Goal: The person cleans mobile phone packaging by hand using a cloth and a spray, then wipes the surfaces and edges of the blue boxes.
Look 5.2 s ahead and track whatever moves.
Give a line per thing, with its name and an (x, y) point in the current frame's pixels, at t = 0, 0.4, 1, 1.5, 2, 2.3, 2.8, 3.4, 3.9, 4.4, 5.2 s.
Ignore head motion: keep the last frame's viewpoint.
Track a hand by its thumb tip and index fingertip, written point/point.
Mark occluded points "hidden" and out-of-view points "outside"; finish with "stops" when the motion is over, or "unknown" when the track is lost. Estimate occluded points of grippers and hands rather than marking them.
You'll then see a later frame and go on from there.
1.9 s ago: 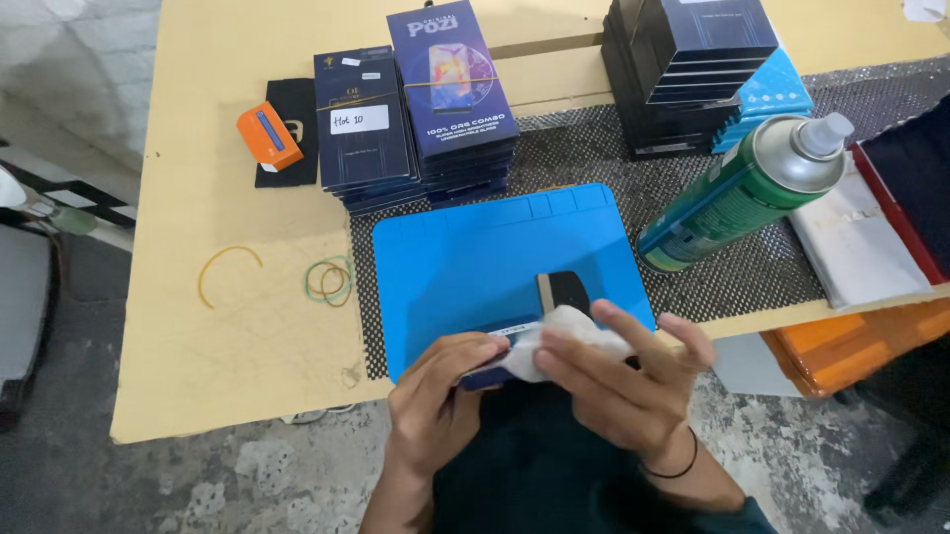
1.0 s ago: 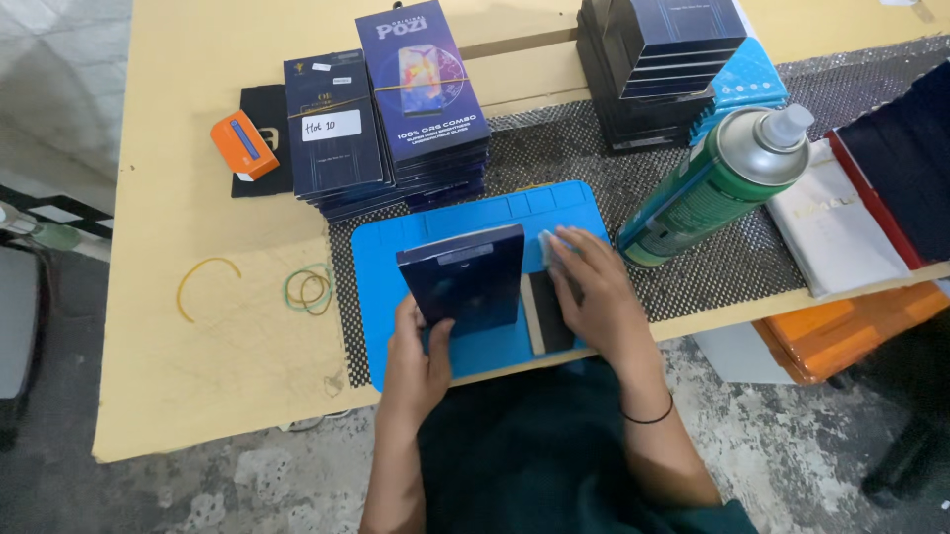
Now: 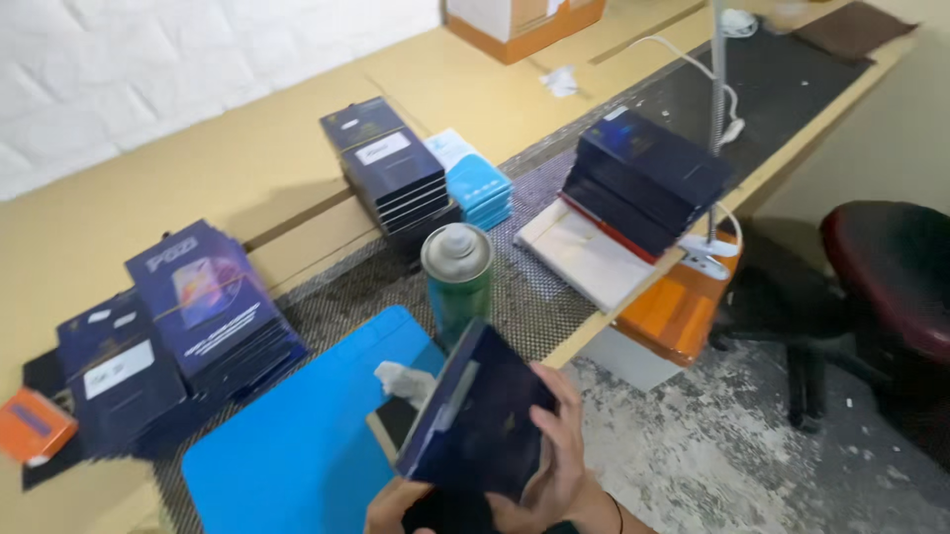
dark blue phone box: (478, 415) (687, 161) (673, 147) (669, 143) (597, 158) hidden hidden hidden hidden hidden hidden
dark blue box labelled Hot 10: (119, 368) (119, 368) (119, 368) (119, 368) (119, 368) (119, 368) (119, 368) (119, 368) (112, 375) (109, 471) (363, 434)
yellow rubber band: (134, 342) (134, 342) (134, 342) (134, 342) (134, 342) (134, 342) (134, 342) (134, 342) (134, 342) (131, 423) (365, 419)
left hand: (436, 509)/(420, 474) (404, 465)/(425, 440) (397, 446)/(426, 433) (408, 462)/(422, 443) (306, 505)/(329, 486) (301, 512)/(312, 500) (310, 510)/(319, 497) (170, 441)/(116, 407) (154, 441)/(98, 406) outside outside/(287, 506)
right hand: (498, 485)/(537, 404) (669, 246)/(704, 172) (679, 196)/(677, 149) (682, 193)/(679, 144) (534, 382)/(518, 363) (355, 508)/(342, 502) (352, 504)/(341, 495) (360, 488)/(344, 479) (353, 494)/(337, 486) (352, 487)/(328, 470) (416, 454)/(387, 420)

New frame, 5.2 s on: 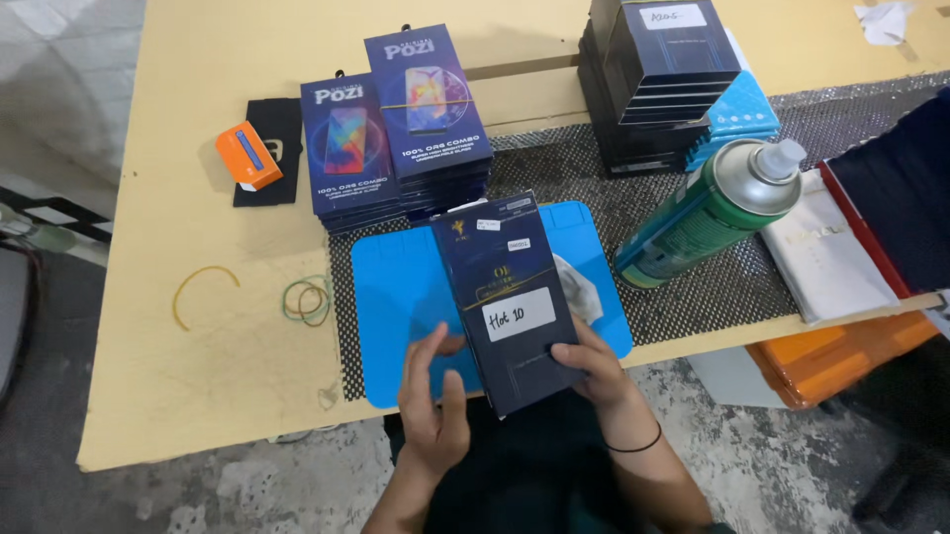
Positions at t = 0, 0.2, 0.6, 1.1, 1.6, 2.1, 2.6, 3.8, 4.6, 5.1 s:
dark blue box labelled Hot 10: (509, 303) (509, 319) (503, 345) (511, 370) (491, 315) (453, 313) (431, 319) (446, 322) (286, 333) (276, 327)
yellow rubber band: (506, 289) (503, 310) (457, 347) (330, 293) (367, 287) stops
left hand: (452, 378)/(446, 329) (454, 346)/(448, 322) (385, 374)/(407, 378) (315, 296)/(316, 302) (480, 356)/(425, 290) (441, 342)/(418, 299) (423, 351)/(394, 303) (419, 354)/(397, 306) (266, 353)/(247, 331) (338, 351)/(239, 328)
right hand: (557, 345)/(534, 301) (560, 358)/(528, 317) (559, 373)/(525, 319) (573, 380)/(526, 334) (536, 361)/(519, 297) (528, 356)/(518, 291) (524, 366)/(520, 289) (475, 363)/(490, 286) (301, 376)/(314, 312) (397, 391)/(390, 346)

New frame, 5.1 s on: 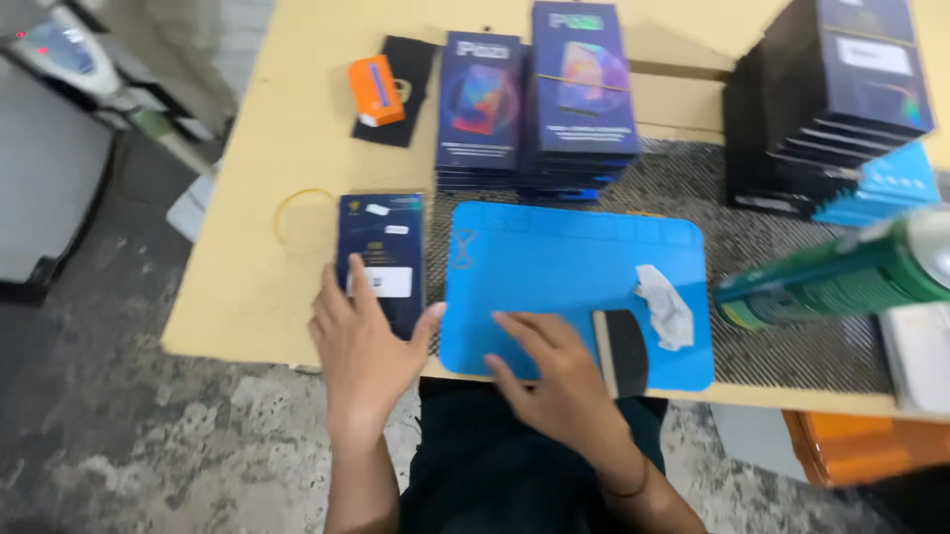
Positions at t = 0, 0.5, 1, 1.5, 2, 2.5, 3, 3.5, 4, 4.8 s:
crumpled white cloth: (665, 307) (665, 307) (726, 285) (754, 284) (816, 310) stops
dark blue box labelled Hot 10: (380, 264) (392, 260) (525, 285) (581, 314) (580, 315) (609, 374) (590, 395) (575, 407) (574, 405) (568, 412)
black squeegee with beige edge: (620, 353) (665, 335) (708, 326) stops
left hand: (437, 303)/(349, 255) (436, 304)/(358, 259) (568, 337)/(511, 269) (628, 351)/(571, 300) (577, 316)/(531, 278) (610, 386)/(583, 330) (610, 381)/(589, 385) (575, 359)/(521, 408) (579, 371)/(571, 384) (567, 357)/(541, 394)
right hand: (491, 359)/(493, 314) (640, 342)/(647, 322) (686, 319)/(697, 304) (685, 316)/(691, 309) (619, 329)/(629, 310) (609, 405)/(630, 365) (589, 428)/(613, 380) (582, 436)/(586, 417) (579, 432)/(589, 408) (575, 432)/(585, 394)

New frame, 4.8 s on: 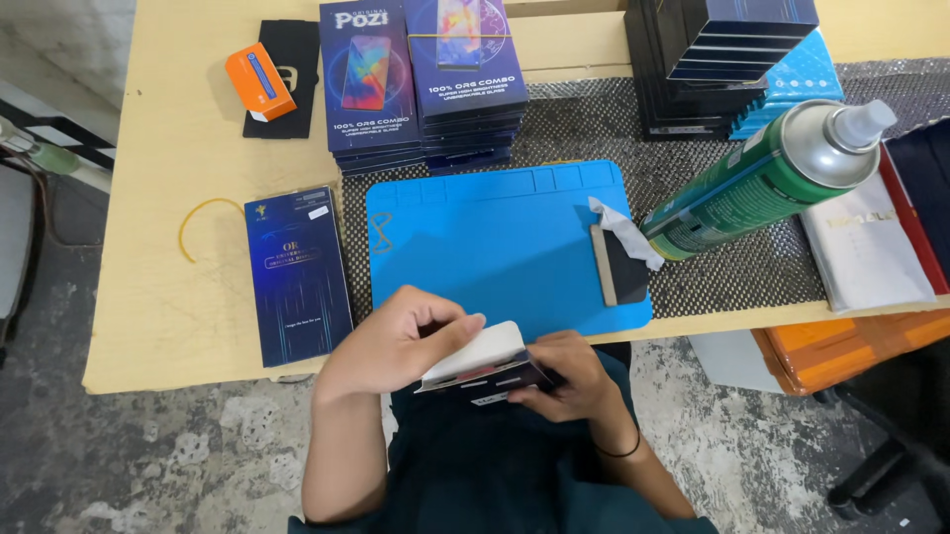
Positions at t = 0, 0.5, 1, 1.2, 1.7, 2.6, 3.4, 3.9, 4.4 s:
dark blue box labelled Hot 10: (490, 377) (500, 355) (499, 353) (500, 356) (508, 380) (506, 342) (549, 285) (545, 286) (554, 280)
left hand: (473, 323)/(453, 365) (499, 380)/(483, 330) (512, 407)/(489, 362) (504, 414)/(495, 366) (470, 382)/(491, 364) (452, 319)/(449, 319) (458, 309)/(460, 303) (457, 306)/(458, 310) (417, 304)/(420, 303)
right hand: (508, 394)/(512, 354) (515, 383)/(523, 331) (513, 380)/(520, 344) (516, 379)/(521, 352) (521, 402)/(516, 369) (556, 380)/(555, 344) (658, 258)/(641, 228) (652, 258)/(637, 231) (660, 257)/(647, 231)

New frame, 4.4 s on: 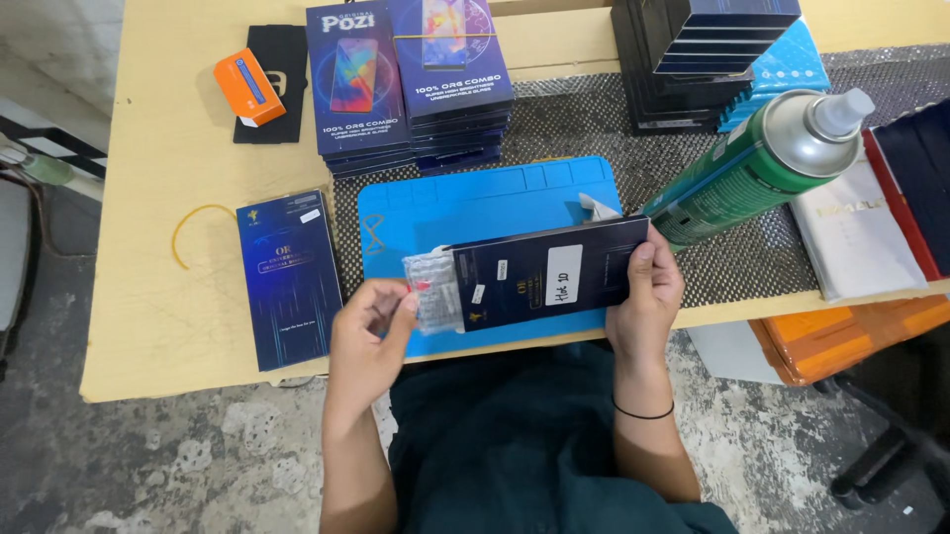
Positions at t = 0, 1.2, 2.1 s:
dark blue box labelled Hot 10: (551, 273) (603, 224) (511, 224)
phone screen in clear plastic sleeve: (435, 291) (453, 305) (496, 344)
left hand: (414, 300)/(417, 299) (419, 254)/(371, 237) (473, 279)/(452, 227)
right hand: (654, 247)/(641, 222) (662, 304)/(687, 280) (532, 325)/(560, 283)

